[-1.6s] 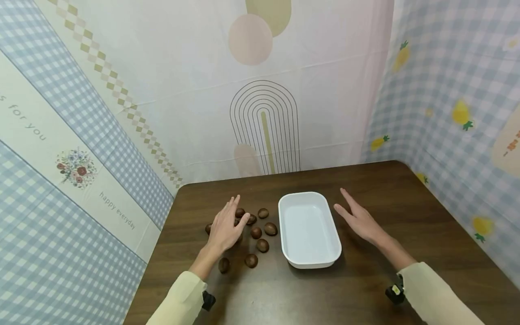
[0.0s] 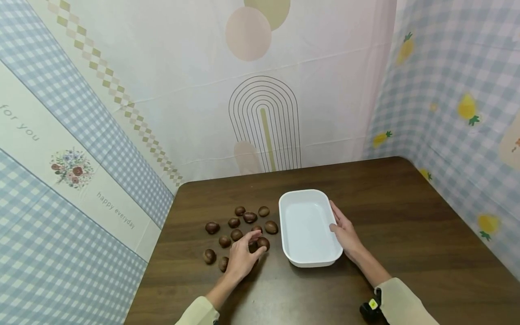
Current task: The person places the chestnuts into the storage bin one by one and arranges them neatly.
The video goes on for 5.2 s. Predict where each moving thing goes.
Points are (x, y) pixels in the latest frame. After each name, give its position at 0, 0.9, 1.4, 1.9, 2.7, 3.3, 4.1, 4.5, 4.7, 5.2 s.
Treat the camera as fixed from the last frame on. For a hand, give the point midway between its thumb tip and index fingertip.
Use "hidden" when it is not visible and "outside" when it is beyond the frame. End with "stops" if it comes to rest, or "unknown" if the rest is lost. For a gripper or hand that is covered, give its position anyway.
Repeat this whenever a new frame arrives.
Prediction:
brown chestnut: (263, 244) (265, 243) (269, 229) (282, 217) (311, 221) (324, 241) (330, 252) stops
left hand: (265, 239) (268, 239) (271, 226) (286, 214) (314, 219) (329, 239) (333, 248) (333, 240) (332, 237) (318, 225)

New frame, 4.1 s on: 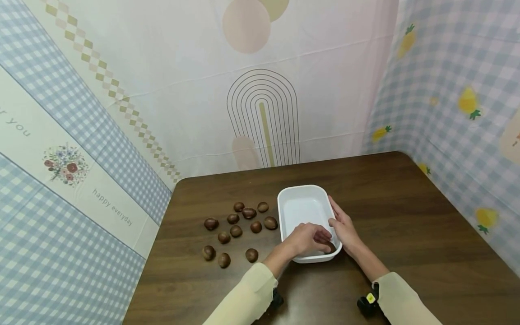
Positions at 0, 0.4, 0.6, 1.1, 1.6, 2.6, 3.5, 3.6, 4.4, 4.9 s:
brown chestnut: (271, 223) (271, 223) (271, 223) (271, 223) (271, 223) (271, 223) (271, 222) (271, 221) (274, 201) (296, 204)
left hand: (333, 243) (332, 236) (332, 233) (318, 221) (282, 202) (274, 215) (274, 219) (274, 217) (278, 198) (301, 200)

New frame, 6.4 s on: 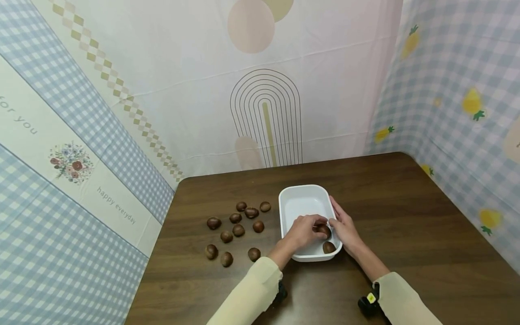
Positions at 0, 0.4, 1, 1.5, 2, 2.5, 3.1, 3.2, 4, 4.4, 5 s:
left hand: (329, 227) (330, 228) (329, 229) (325, 226) (314, 220) (295, 209) (268, 204) (265, 204) (261, 216) (262, 221) (263, 223)

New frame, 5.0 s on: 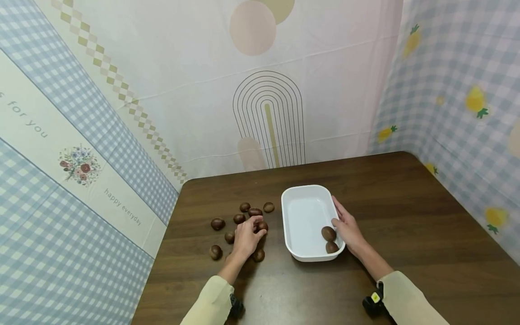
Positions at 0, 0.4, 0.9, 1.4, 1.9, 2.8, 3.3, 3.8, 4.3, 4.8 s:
round reddish-brown chestnut: (262, 227) (263, 225) (264, 214) (273, 204) (291, 201) (318, 205) (321, 212) (324, 218) stops
left hand: (267, 223) (266, 221) (269, 210) (279, 202) (296, 197) (323, 202) (325, 209) (327, 215) (330, 216) (322, 209)

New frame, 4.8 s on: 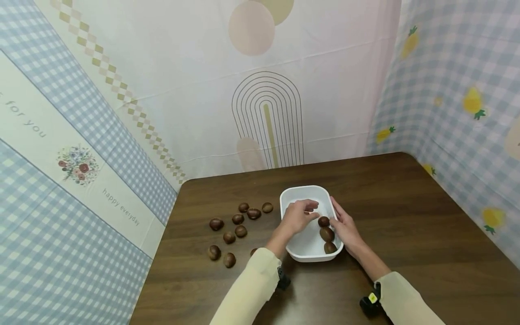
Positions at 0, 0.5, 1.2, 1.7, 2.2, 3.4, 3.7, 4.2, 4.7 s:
oblong dark brown chestnut: (254, 214) (254, 214) (254, 214) (254, 214) (255, 214) (257, 207) (266, 196) (289, 191) (307, 198)
left hand: (320, 209) (295, 194) (260, 200) (256, 208) (257, 210) (260, 203) (268, 194) (290, 189) (307, 194)

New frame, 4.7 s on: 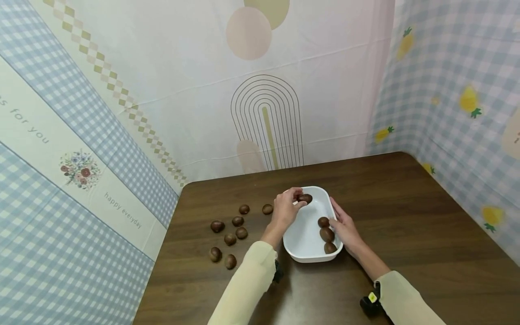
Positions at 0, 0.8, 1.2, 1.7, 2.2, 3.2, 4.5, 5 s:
oblong dark brown chestnut: (306, 199) (314, 205) (316, 209) (317, 210) stops
left hand: (306, 195) (316, 201) (316, 205) (318, 207) (317, 209) (277, 184) (268, 203) (269, 206)

